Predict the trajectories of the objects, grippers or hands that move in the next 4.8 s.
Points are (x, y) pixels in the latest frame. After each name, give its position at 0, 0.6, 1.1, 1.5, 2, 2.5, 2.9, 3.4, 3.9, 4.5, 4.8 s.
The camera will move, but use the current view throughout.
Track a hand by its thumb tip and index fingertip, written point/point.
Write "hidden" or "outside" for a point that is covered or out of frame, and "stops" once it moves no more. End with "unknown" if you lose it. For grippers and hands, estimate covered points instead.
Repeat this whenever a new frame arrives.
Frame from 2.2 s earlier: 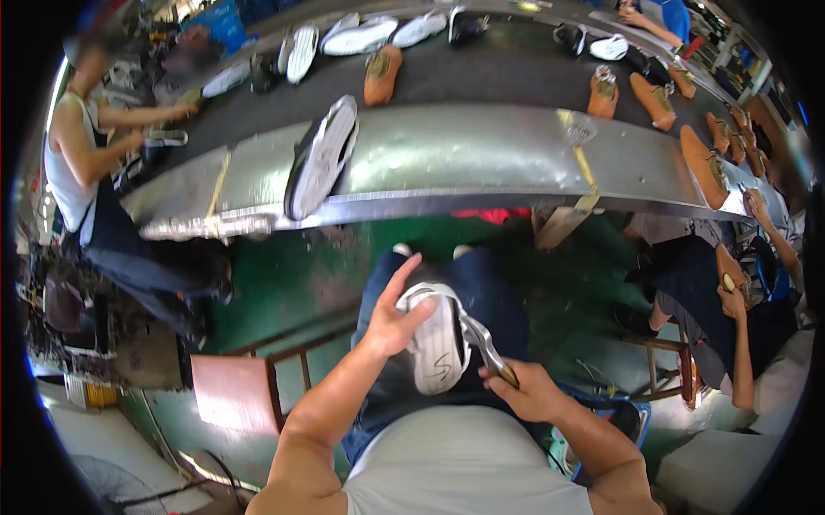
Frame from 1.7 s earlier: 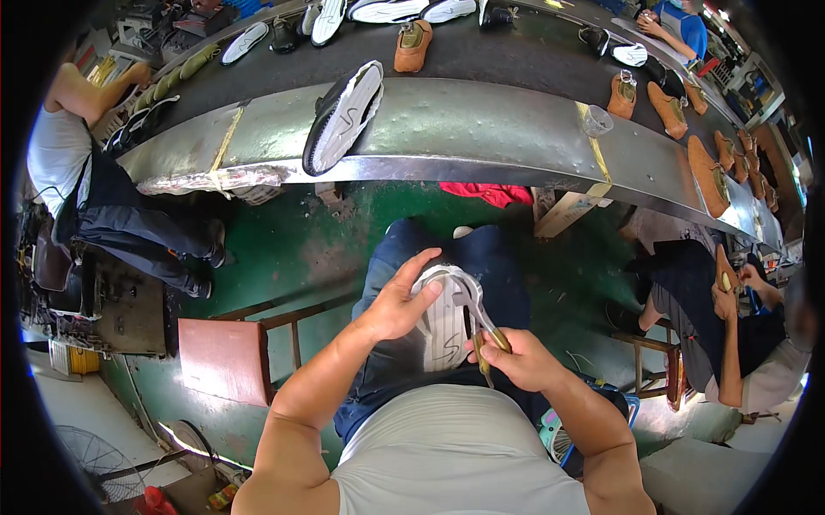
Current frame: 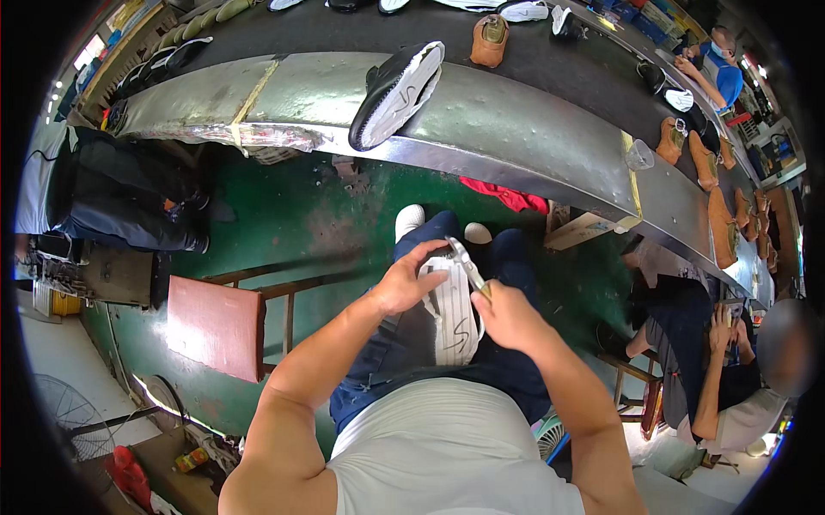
metal lasting pliers: (472, 273) (505, 333) (511, 353) (490, 351) (510, 323) (515, 300) (507, 326) (540, 336) (524, 346) (529, 323) (506, 329)
black shoe with white insole: (452, 306) (472, 317) (490, 316) (489, 311) (499, 310) (500, 308) (495, 314) (502, 300) (485, 321) (503, 325) (485, 320)
left hand: (444, 275)/(447, 248) (454, 340)/(456, 296) (461, 349)/(456, 305) (458, 304)/(458, 299) (479, 321)/(481, 291) (484, 329)/(498, 301) (473, 344)/(458, 303) (468, 329)/(480, 266) (493, 307)/(486, 271) (497, 313)/(488, 311) (477, 294)/(488, 297)
right hand: (476, 298)/(486, 297) (489, 344)/(498, 333) (523, 377)/(526, 354) (495, 370)/(502, 362) (518, 344)/(526, 328) (520, 311)/(528, 308) (512, 336)/(519, 333) (527, 363)/(527, 361) (523, 374)/(523, 359) (540, 345)/(541, 350) (510, 351)/(516, 347)

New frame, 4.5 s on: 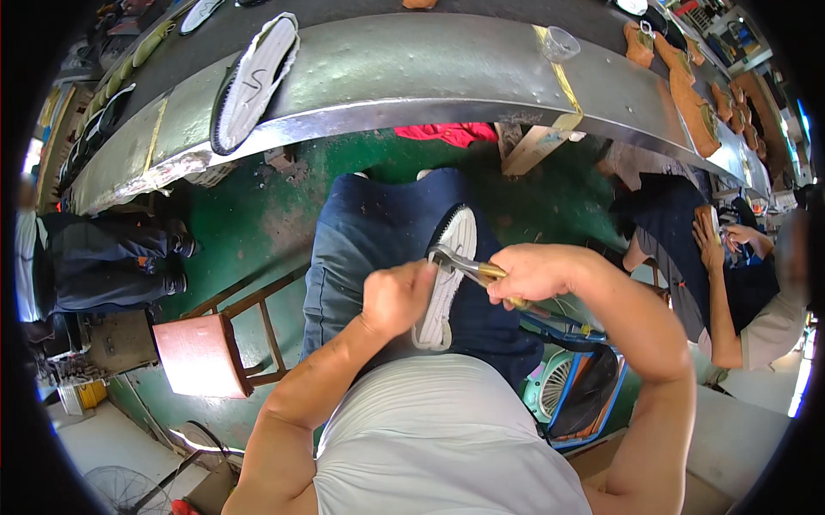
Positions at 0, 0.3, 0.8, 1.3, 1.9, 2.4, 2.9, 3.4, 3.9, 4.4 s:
metal lasting pliers: (472, 268) (455, 279) (462, 262) (488, 265) (455, 250) (455, 313) (439, 310) (458, 337) (458, 308) (481, 285)
black shoe with white insole: (445, 277) (430, 274) (434, 270) (438, 271) (437, 274) (435, 274) (424, 270) (439, 275) (437, 273) (411, 131)
left hand: (432, 266)/(425, 265) (408, 249)/(430, 247) (433, 256)/(420, 230) (435, 262)/(443, 232) (439, 263)/(418, 233) (446, 260)/(438, 245) (431, 255)/(426, 243) (434, 294)/(415, 256) (427, 321)/(400, 271) (368, 178)/(368, 130)
right hand: (490, 292)/(497, 295) (464, 303)/(472, 297) (472, 287)/(474, 282) (489, 283)/(483, 297) (469, 267)/(476, 277) (480, 335)/(478, 304) (453, 324)/(456, 310) (487, 347)/(488, 340) (462, 327)/(471, 323) (488, 302)/(476, 311)

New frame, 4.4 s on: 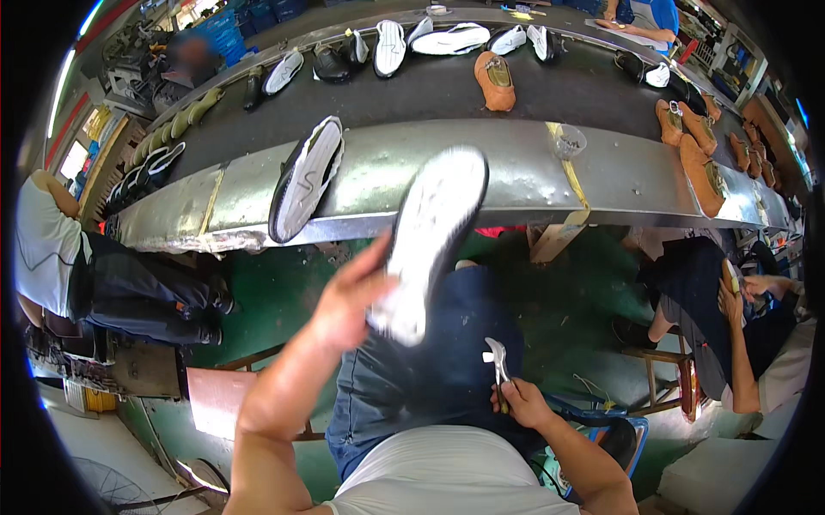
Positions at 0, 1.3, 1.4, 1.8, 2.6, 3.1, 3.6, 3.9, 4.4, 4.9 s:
metal lasting pliers: (499, 368) (493, 331) (492, 339) (502, 367) (473, 375) (458, 349) (465, 363) (488, 346) (497, 341) (489, 389)
black shoe with white insole: (429, 242) (452, 80) stops
black shoe with white insole: (389, 48) (398, 56) (384, 58) (399, 250) (426, 367) (399, 374) (417, 375) (431, 377) (448, 359) (452, 360)
left hand: (394, 281)/(396, 238) (396, 60)/(390, 69) (379, 55)/(377, 66) (388, 306)/(366, 253) (438, 341)/(436, 294) (412, 335)/(416, 306) (431, 335)/(434, 308) (445, 338)/(452, 306) (439, 347)/(450, 329) (440, 397)/(428, 349)
right hand: (504, 384)/(494, 392) (502, 337)/(484, 354) (500, 344)/(483, 360) (508, 376)/(490, 389) (477, 407)/(475, 390) (465, 378)/(465, 374) (484, 390)/(488, 380) (482, 380)/(488, 372) (475, 369)/(489, 356) (507, 408)/(505, 380)

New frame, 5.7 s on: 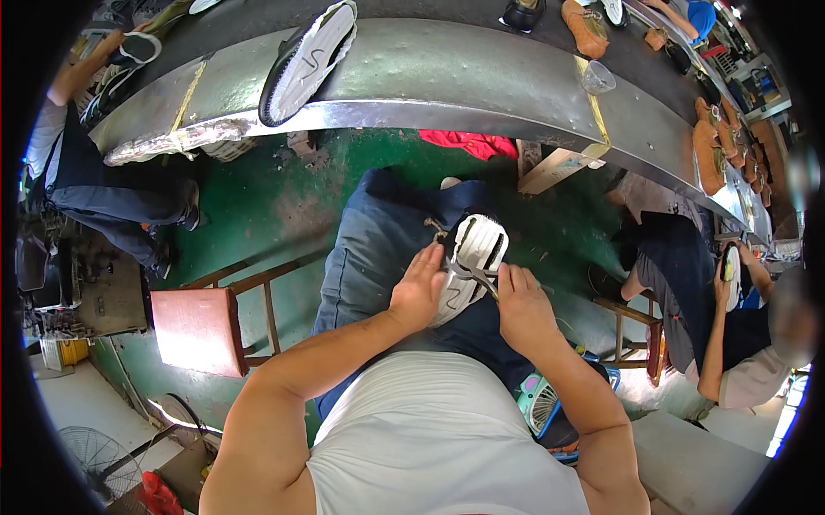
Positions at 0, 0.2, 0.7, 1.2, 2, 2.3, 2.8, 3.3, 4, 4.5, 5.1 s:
metal lasting pliers: (482, 279) (493, 286) (493, 263) (495, 281) (488, 299) (494, 287) (472, 289) (477, 276) (475, 273) (504, 271) (474, 270)
black shoe with white insole: (468, 268) (470, 267) (470, 266) (459, 269) (454, 278) (466, 281) (454, 271) stops
left hand: (442, 275)/(440, 245) (449, 283)/(459, 252) (452, 293)/(471, 261) (429, 315)/(433, 255) (442, 271)/(436, 271) (457, 273)/(444, 282) (449, 255)/(450, 239) (448, 254)/(446, 236) (445, 263)/(441, 233) (451, 262)/(466, 242) (458, 275)/(438, 241)
right hand: (502, 299)/(506, 267) (503, 308)/(506, 293) (498, 280)/(506, 274) (494, 309)/(499, 303) (501, 325)/(499, 294) (503, 313)/(497, 313) (469, 308)/(477, 307) (482, 297)/(483, 295) (467, 295)/(473, 306) (500, 285)/(496, 302) (478, 285)/(492, 292)

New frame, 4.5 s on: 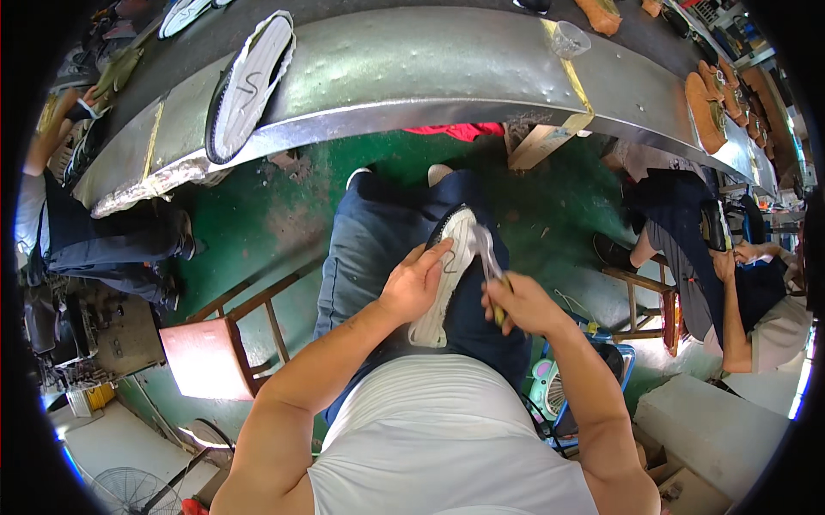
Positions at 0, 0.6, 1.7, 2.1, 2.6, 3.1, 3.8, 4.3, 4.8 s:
metal lasting pliers: (491, 268) (460, 269) (485, 317) (487, 300) (479, 290) (471, 259) (469, 259) (467, 287) (491, 275)
black shoe with white insole: (442, 276) (441, 278) (450, 278) (427, 277) outside outside stops
black shoe with white insole: hidden hidden hidden hidden outside outside outside (430, 113) (423, 284)
left hand: (434, 265)/(447, 242) (444, 277)/(421, 244) (437, 313)/(418, 268) (410, 307)/(404, 265) outside outside outside (406, 216)/(370, 124) (454, 242)/(430, 218)
right hand: (488, 284)/(487, 300) (466, 287)/(483, 290) (493, 346)/(506, 349) (494, 318)/(488, 325) (492, 295)/(476, 308) (489, 250)/(470, 264) (486, 234)/(466, 253) (481, 286)/(463, 308) (490, 294)/(482, 299)

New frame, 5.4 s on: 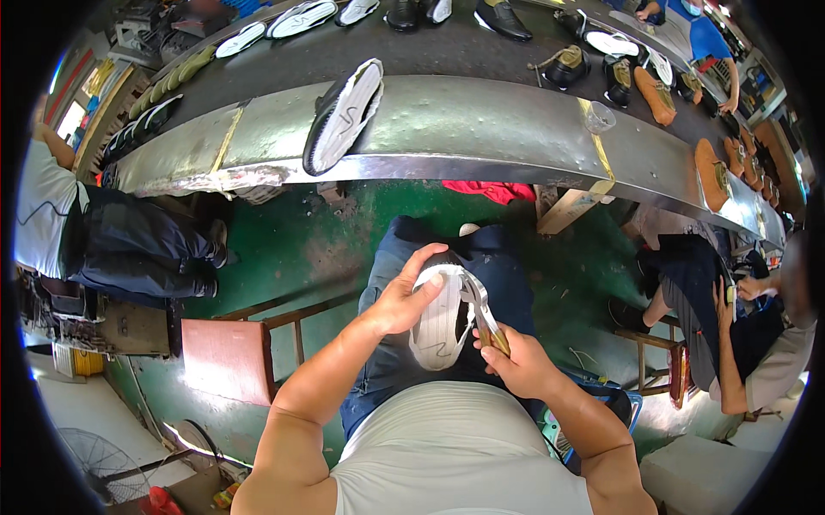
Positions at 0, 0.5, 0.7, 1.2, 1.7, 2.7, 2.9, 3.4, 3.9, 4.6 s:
metal lasting pliers: (485, 318) (483, 313) (482, 306) (471, 286) (489, 369) (489, 369) (489, 369) (489, 369) (489, 369) (523, 343)
black shoe with white insole: (442, 312) (444, 317) (445, 313) (441, 309) (478, 287) (475, 317) (487, 306) (482, 272) (468, 249) (478, 319)
left hand: (444, 282)/(442, 246) (449, 297)/(446, 247) (448, 297)/(447, 244) (440, 268)/(440, 242) (461, 313)/(455, 241) (446, 287)/(452, 267) (484, 345)/(463, 266) (476, 308)/(468, 242) (466, 275)/(443, 227) (451, 320)/(472, 312)
right hand: (484, 349)/(480, 334) (491, 339)/(473, 336) (486, 327)/(472, 327) (471, 306)/(472, 296) (510, 314)/(483, 332) (494, 310)/(476, 329) (498, 296)/(487, 318) (483, 305)/(490, 237) (492, 307)/(514, 258) (524, 377)/(525, 373)

